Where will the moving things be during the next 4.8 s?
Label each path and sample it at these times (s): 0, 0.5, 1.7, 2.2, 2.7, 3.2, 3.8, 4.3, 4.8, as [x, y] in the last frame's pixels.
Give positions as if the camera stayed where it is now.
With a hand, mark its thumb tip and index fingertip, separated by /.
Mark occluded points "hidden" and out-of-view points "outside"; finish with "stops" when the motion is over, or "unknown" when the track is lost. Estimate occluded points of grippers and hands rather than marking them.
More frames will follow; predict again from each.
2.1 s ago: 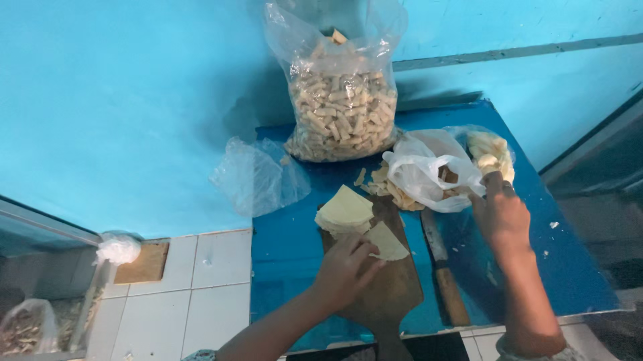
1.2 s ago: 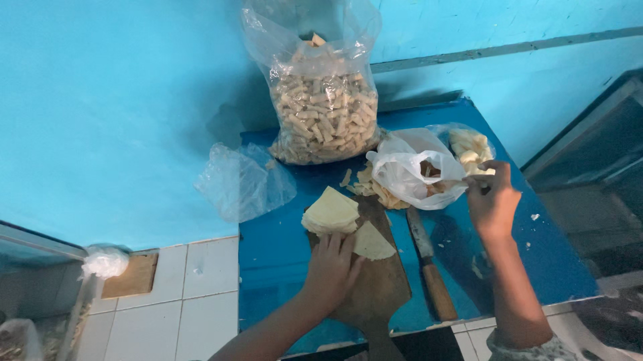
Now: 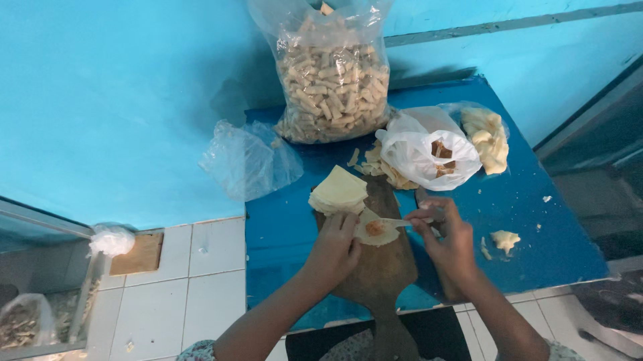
small plastic spoon: [392, 224] [399, 222] [452, 202] [398, 238] [421, 224] [454, 199] [467, 194] stops
pastry wrapper with filling: [377, 230] [377, 230] [389, 244] [388, 245] [388, 246] [391, 250] [386, 242] [384, 240] [388, 235]
left hand: [355, 243]/[357, 224] [360, 245]/[361, 232] [381, 256]/[380, 247] [380, 255]/[378, 246] [379, 257]/[378, 245] [384, 260]/[384, 253] [385, 257]/[383, 251] [389, 253]/[387, 244] [394, 247]/[394, 239]
right hand: [417, 223]/[427, 208] [429, 248]/[420, 236] [475, 208]/[487, 197] [426, 254]/[433, 247] [446, 250]/[456, 244] [446, 228]/[454, 216] [401, 254]/[401, 236] [401, 258]/[399, 242] [405, 252]/[403, 241]

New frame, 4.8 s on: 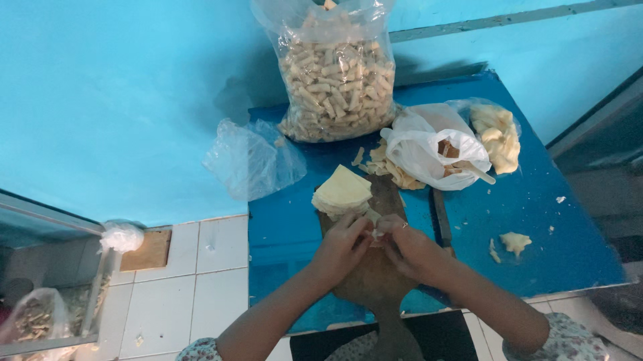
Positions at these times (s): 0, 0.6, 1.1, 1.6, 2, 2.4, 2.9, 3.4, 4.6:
left hand: [370, 240]/[369, 228] [364, 253]/[370, 243] [362, 250]/[364, 243] [369, 257]/[372, 249] [363, 244]/[368, 232] [363, 243]/[364, 238] [365, 247]/[369, 239] [371, 242]/[377, 234] [368, 238]/[377, 218]
right hand: [385, 247]/[381, 232] [384, 247]/[383, 223] [379, 262]/[377, 239] [388, 259]/[384, 234] [386, 245]/[379, 219] [384, 247]/[378, 225] [388, 247]/[384, 214] [392, 239]/[399, 205] [386, 231]/[378, 211]

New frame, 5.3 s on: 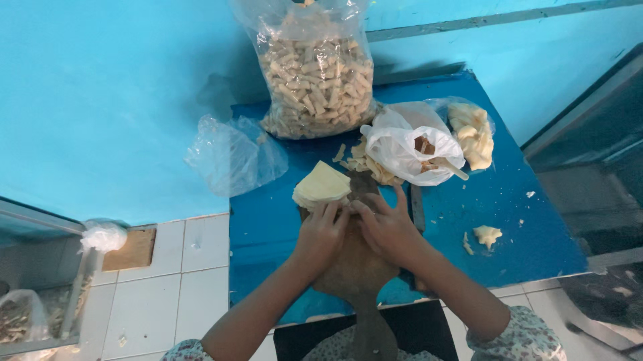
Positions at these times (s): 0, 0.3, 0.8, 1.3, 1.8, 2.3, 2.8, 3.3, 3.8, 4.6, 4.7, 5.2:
pastry wrapper with filling: [349, 204] [350, 204] [338, 223] [335, 246] [358, 235] hidden hidden hidden hidden hidden hidden hidden
thin triangular pastry wrapper: hidden hidden hidden hidden hidden hidden hidden hidden hidden [334, 212] [338, 212] [353, 237]
left hand: [343, 226]/[348, 205] [343, 221]/[346, 207] [322, 237]/[324, 221] [326, 251]/[330, 238] [349, 232]/[352, 219] unknown
right hand: [362, 223]/[356, 205] [359, 219]/[347, 197] [344, 227]/[348, 194] [337, 236]/[335, 204] [363, 230]/[358, 185] [379, 248]/[370, 193] [359, 196]/[360, 145] [318, 192]/[314, 156] [348, 201]/[358, 166] [344, 217]/[363, 174] [355, 203]/[373, 160] [380, 234]/[368, 210]

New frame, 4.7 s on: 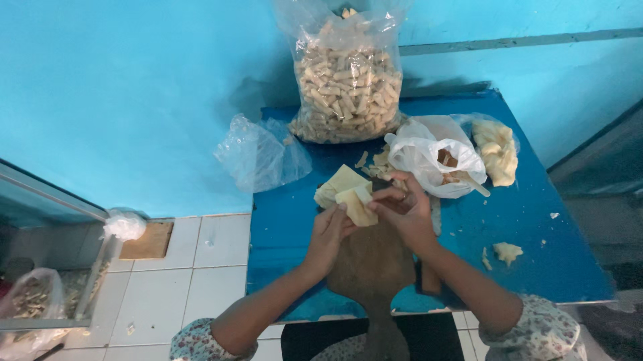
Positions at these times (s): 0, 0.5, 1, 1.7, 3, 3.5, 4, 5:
thin triangular pastry wrapper: [360, 205] [365, 223] [363, 231] [365, 221] [375, 215] stops
thin triangular pastry wrapper: hidden hidden hidden hidden [372, 202] [371, 203] [396, 199] [379, 246]
thin triangular pastry wrapper: hidden [329, 186] [334, 190] [335, 191] [367, 208] [361, 208] [340, 195] [338, 194]
left hand: [344, 202]/[361, 203] [309, 185]/[328, 184] [312, 188]/[331, 185] [313, 189]/[332, 188] [361, 220]/[375, 218] [364, 211]/[371, 217] [324, 190]/[341, 190] [320, 188]/[339, 190]
right hand: [371, 203]/[386, 172] [387, 229]/[380, 209] [366, 217]/[368, 191] [376, 204]/[375, 181] [365, 219]/[382, 194] [373, 212]/[388, 185] [403, 210]/[409, 198] [380, 233]/[376, 213]

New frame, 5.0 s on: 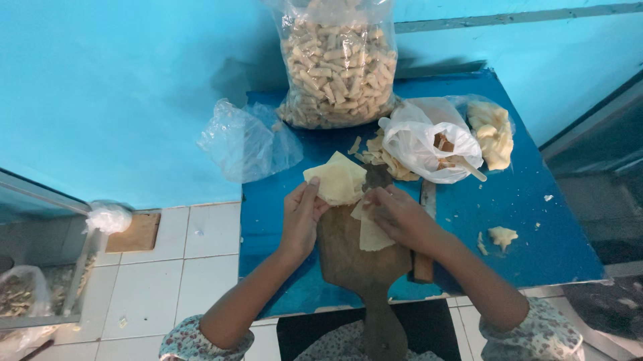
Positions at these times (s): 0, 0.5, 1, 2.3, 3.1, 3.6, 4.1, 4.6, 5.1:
thin triangular pastry wrapper: [374, 234] [374, 232] [378, 228] [370, 220] [378, 223] stops
thin triangular pastry wrapper: hidden hidden hidden hidden hidden [373, 197] [407, 194] [381, 242] [382, 245]
thin triangular pastry wrapper: [332, 183] [333, 183] [333, 181] [334, 182] [352, 191] [367, 203] [339, 190] [334, 186] [348, 239]
left hand: [314, 178]/[333, 179] [315, 174]/[332, 180] [315, 178]/[335, 180] [315, 180]/[334, 181] [332, 192]/[350, 192] [364, 211]/[371, 214] [321, 184]/[338, 184] [317, 184]/[333, 182] [337, 216]/[336, 205]
right hand: [375, 220]/[369, 200] [375, 220]/[372, 203] [379, 217]/[374, 191] [376, 240]/[365, 217] [387, 211]/[404, 188] [380, 206]/[397, 184] [411, 194]/[430, 173] [397, 227]/[393, 205] [401, 236]/[402, 216]

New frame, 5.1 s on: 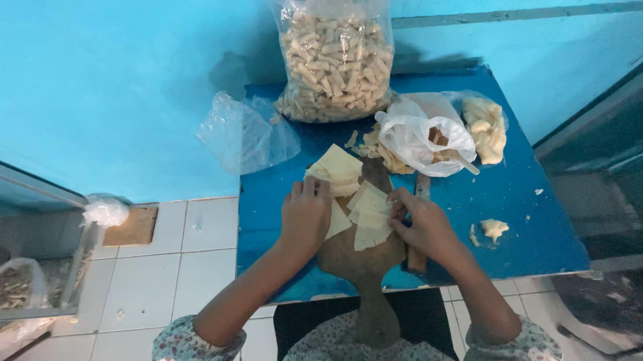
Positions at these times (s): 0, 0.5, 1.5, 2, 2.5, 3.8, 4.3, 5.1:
thin triangular pastry wrapper: [368, 211] [368, 211] [378, 220] [369, 218] [391, 218] stops
thin triangular pastry wrapper: [372, 232] [372, 233] [334, 216] [323, 217] [366, 205] [377, 219] [378, 224] [377, 230]
thin triangular pastry wrapper: [337, 220] [339, 217] [339, 217] [339, 217] [339, 217] [339, 217] [339, 217] [349, 224]
left hand: [329, 203]/[329, 192] [363, 216]/[363, 208] [335, 231]/[324, 200] [314, 209]/[309, 200] [361, 213]/[349, 191] [365, 232]/[366, 207] [365, 236]/[364, 209] [334, 218]/[336, 208]
right hand: [390, 223]/[392, 204] [391, 222]/[389, 203] [381, 209]/[387, 192] [353, 208]/[355, 190] [369, 215]/[368, 178] [387, 224]/[382, 186] [388, 230]/[381, 190] [383, 211]/[387, 184]

